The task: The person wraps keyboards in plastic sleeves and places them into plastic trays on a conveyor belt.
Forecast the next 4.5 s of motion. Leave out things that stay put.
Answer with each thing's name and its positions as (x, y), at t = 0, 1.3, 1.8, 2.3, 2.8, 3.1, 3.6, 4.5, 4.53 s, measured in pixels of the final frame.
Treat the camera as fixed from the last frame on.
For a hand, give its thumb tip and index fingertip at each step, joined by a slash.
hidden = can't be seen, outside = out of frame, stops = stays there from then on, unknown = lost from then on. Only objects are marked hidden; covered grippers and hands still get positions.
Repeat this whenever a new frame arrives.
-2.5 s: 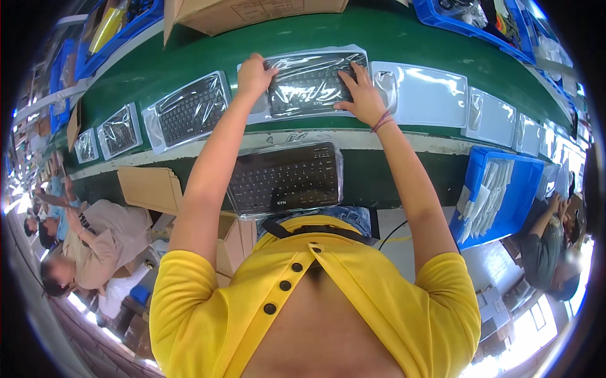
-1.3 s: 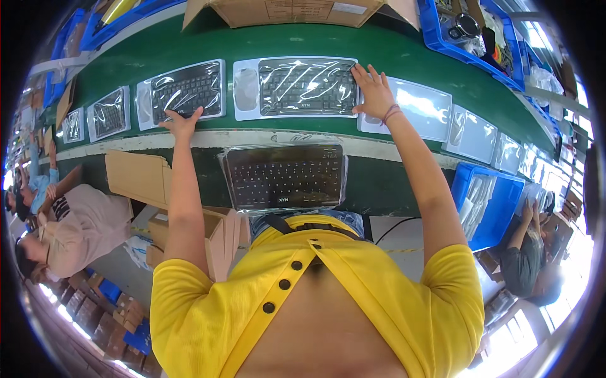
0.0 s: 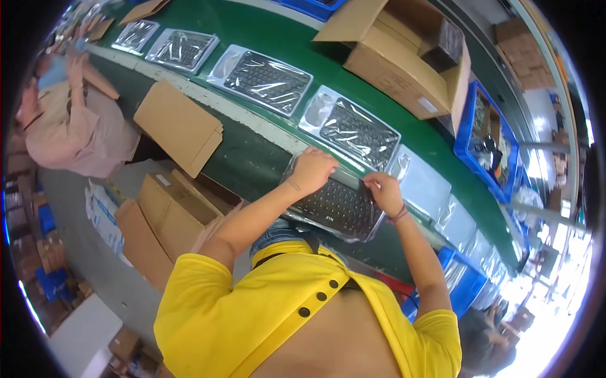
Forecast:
black keyboard in plastic sleeve: (333, 201) (349, 229) (367, 214) (379, 208) (400, 169) (405, 174) (412, 173) (409, 169) (409, 169)
left hand: (334, 171)/(334, 166) (323, 210)/(333, 209) (348, 165)/(346, 162) (358, 165)/(358, 164) (406, 132)/(399, 132) (413, 142)/(408, 139) (408, 142)/(402, 142) (392, 148)/(388, 141) (391, 148)/(388, 140)
right hand: (368, 185)/(366, 178) (389, 234)/(393, 229) (431, 200)/(418, 199) (424, 207)/(433, 194) (424, 173)/(424, 167) (424, 187)/(431, 180) (424, 196)/(428, 193) (420, 192)/(425, 192) (420, 191)/(425, 192)

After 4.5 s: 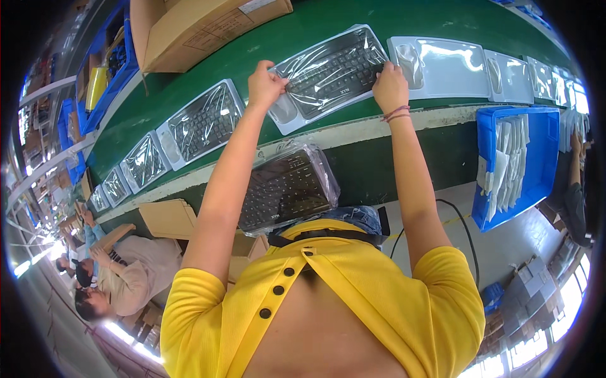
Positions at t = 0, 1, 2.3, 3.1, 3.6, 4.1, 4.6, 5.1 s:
black keyboard in plastic sleeve: (330, 73) (310, 80) (263, 108) stops
black keyboard in plastic sleeve: (282, 189) (282, 189) (277, 224) (288, 217) (281, 214) (275, 201) (315, 210) (320, 152)
left hand: (288, 76)/(279, 72) (276, 117)/(258, 68) (249, 258)/(246, 255) (260, 241)/(256, 238) (254, 237)/(252, 235) (213, 231)/(212, 219) (234, 230)/(248, 216) (245, 165)/(258, 161)
right hand: (378, 77)/(385, 71) (365, 78)/(353, 47) (304, 255)/(299, 259) (308, 232)/(301, 235) (314, 221)/(297, 226) (301, 195)/(295, 186) (368, 173)/(348, 176) (385, 92)/(386, 90)

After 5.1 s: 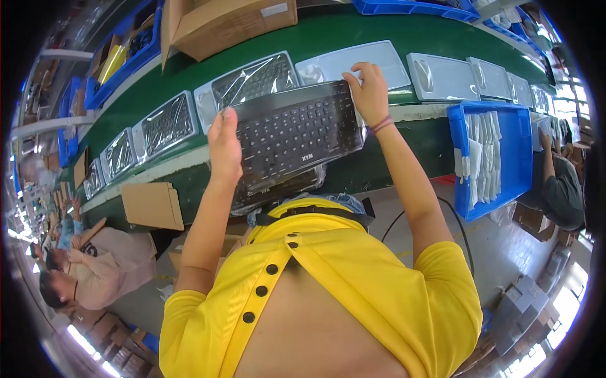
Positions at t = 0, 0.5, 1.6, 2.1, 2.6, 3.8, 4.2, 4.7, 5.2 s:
black keyboard in plastic sleeve: (295, 130) (319, 75) (290, 62) (331, 59) (337, 66) (325, 69) (319, 73) (286, 89) (286, 89)
black keyboard in plastic sleeve: (279, 187) (279, 187) (279, 187) (279, 187) (279, 187) (279, 187) (279, 187) (276, 161) (274, 165)
left hand: (227, 111)/(239, 114) (258, 61)/(267, 70) (275, 9)/(266, 25) (313, 15)/(304, 29) (302, 39)/(302, 50) (288, 91)/(280, 71) (283, 105)/(275, 75) (255, 141)/(253, 133) (243, 160)/(239, 156)
right hand: (352, 72)/(354, 73) (355, 49)/(353, 50) (305, 68)/(301, 64) (336, 60)/(327, 54) (362, 61)/(366, 57) (297, 109)/(324, 77) (307, 102)/(328, 73) (287, 122)/(287, 116) (283, 144)/(284, 142)

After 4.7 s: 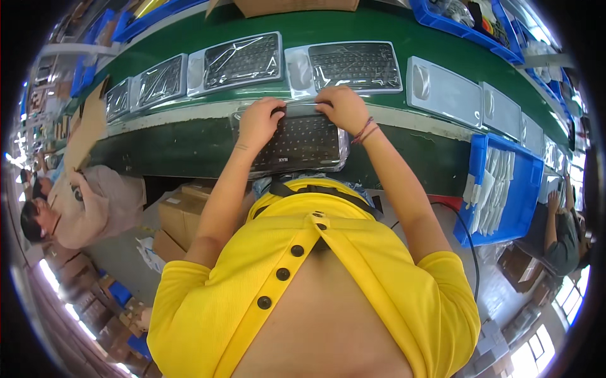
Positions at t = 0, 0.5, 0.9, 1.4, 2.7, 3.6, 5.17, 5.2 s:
black keyboard in plastic sleeve: (295, 142) (288, 156) (267, 143) (269, 135) (296, 124) (276, 153) (387, 78) (391, 79)
left hand: (282, 115)/(283, 106) (269, 129)/(265, 125) (272, 139)/(273, 119) (243, 128)/(244, 123) (260, 138)/(262, 125) (265, 133)/(263, 123) (376, 37)/(370, 39) (380, 39)/(374, 41)
right hand: (321, 104)/(323, 99) (320, 124)/(322, 122) (296, 133)/(295, 133) (315, 115)/(316, 111) (292, 96)/(287, 88) (320, 121)/(312, 113) (408, 77)/(406, 74) (411, 80)/(410, 76)

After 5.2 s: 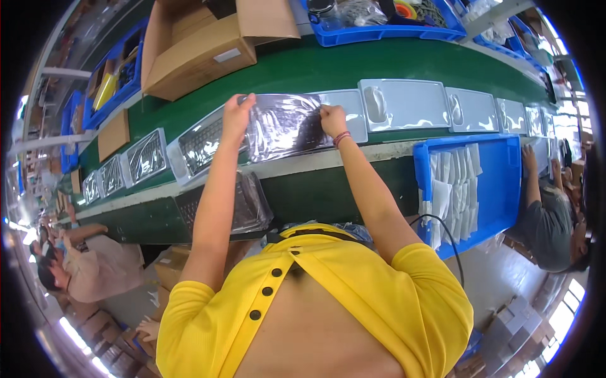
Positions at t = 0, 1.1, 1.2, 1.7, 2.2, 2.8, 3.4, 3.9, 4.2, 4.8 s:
black keyboard in plastic sleeve: (284, 126) (321, 120) (319, 120) (318, 121) (291, 134) stops
black keyboard in plastic sleeve: (233, 203) (233, 203) (233, 203) (233, 203) (230, 200) (223, 199) (172, 207) (181, 207) (176, 198) (202, 193)
left hand: (251, 95)/(250, 97) (288, 111)/(278, 112) (286, 113)/(274, 109) (292, 153)/(280, 110) (220, 183)/(199, 171) (211, 203)/(201, 187) (163, 226)/(153, 214) (150, 227)/(152, 219) (152, 222)/(153, 216) (172, 219)/(170, 216)
right hand: (318, 110)/(319, 105) (350, 124)/(351, 113) (351, 125)/(351, 114) (361, 135)/(349, 109) (264, 174)/(257, 160) (201, 202)/(197, 196) (131, 241)/(128, 239) (138, 240)/(131, 230) (141, 234)/(135, 226) (196, 200)/(187, 193)

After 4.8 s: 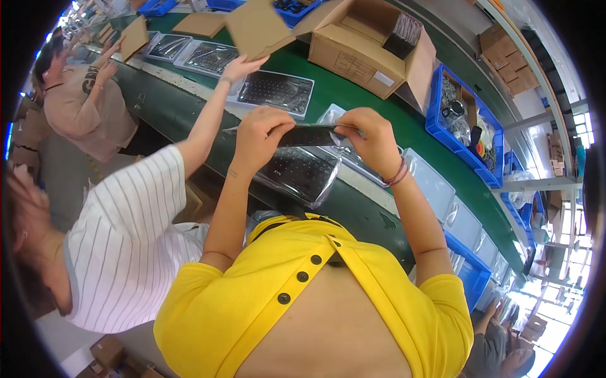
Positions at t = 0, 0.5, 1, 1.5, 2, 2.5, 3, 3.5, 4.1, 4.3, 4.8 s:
black keyboard in plastic sleeve: (308, 135) (305, 172) (301, 166) (297, 149) (331, 148) (384, 210) (421, 175) (424, 179) (424, 179) (422, 178) (415, 175)
left hand: (290, 125)/(289, 122) (293, 160)/(292, 158) (295, 154)/(294, 148) (254, 144)/(259, 134) (280, 115)/(283, 118) (354, 162)/(353, 168) (413, 137)/(405, 142) (415, 145)/(404, 147) (394, 170)/(390, 152) (382, 184)/(394, 155) (388, 176)/(398, 154)
right hand: (340, 134)/(341, 123) (338, 174)/(338, 164) (336, 164)/(334, 158) (339, 154)/(337, 144) (382, 121)/(372, 124) (426, 195)/(417, 200) (435, 171)/(433, 168) (433, 188)/(439, 184) (410, 190)/(427, 182) (404, 193)/(425, 180) (402, 187)/(420, 173)

